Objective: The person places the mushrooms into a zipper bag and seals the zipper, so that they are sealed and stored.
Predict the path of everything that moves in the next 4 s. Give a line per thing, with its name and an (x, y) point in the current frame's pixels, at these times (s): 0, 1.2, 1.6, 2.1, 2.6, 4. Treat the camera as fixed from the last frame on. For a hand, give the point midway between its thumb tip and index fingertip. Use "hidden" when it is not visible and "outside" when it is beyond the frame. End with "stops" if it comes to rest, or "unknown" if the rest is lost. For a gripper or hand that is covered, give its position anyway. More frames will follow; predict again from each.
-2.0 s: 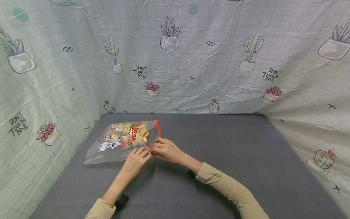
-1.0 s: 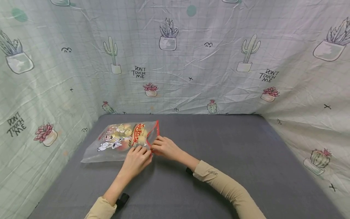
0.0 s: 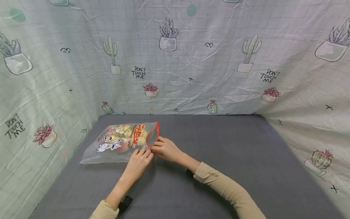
left hand: (149, 158) (146, 162) (144, 163) (142, 164) (141, 165) (134, 170)
right hand: (150, 153) (149, 147) (150, 145) (151, 143) (153, 140) (156, 135)

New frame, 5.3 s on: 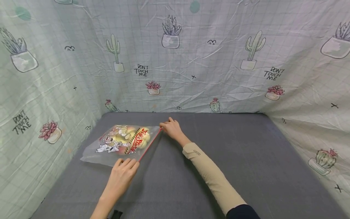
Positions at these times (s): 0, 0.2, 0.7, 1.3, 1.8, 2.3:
left hand: (135, 169) (135, 167) (139, 164) (153, 161) (160, 161) (163, 164)
right hand: (159, 128) (160, 128) (158, 133) (162, 141) (172, 142) (182, 142)

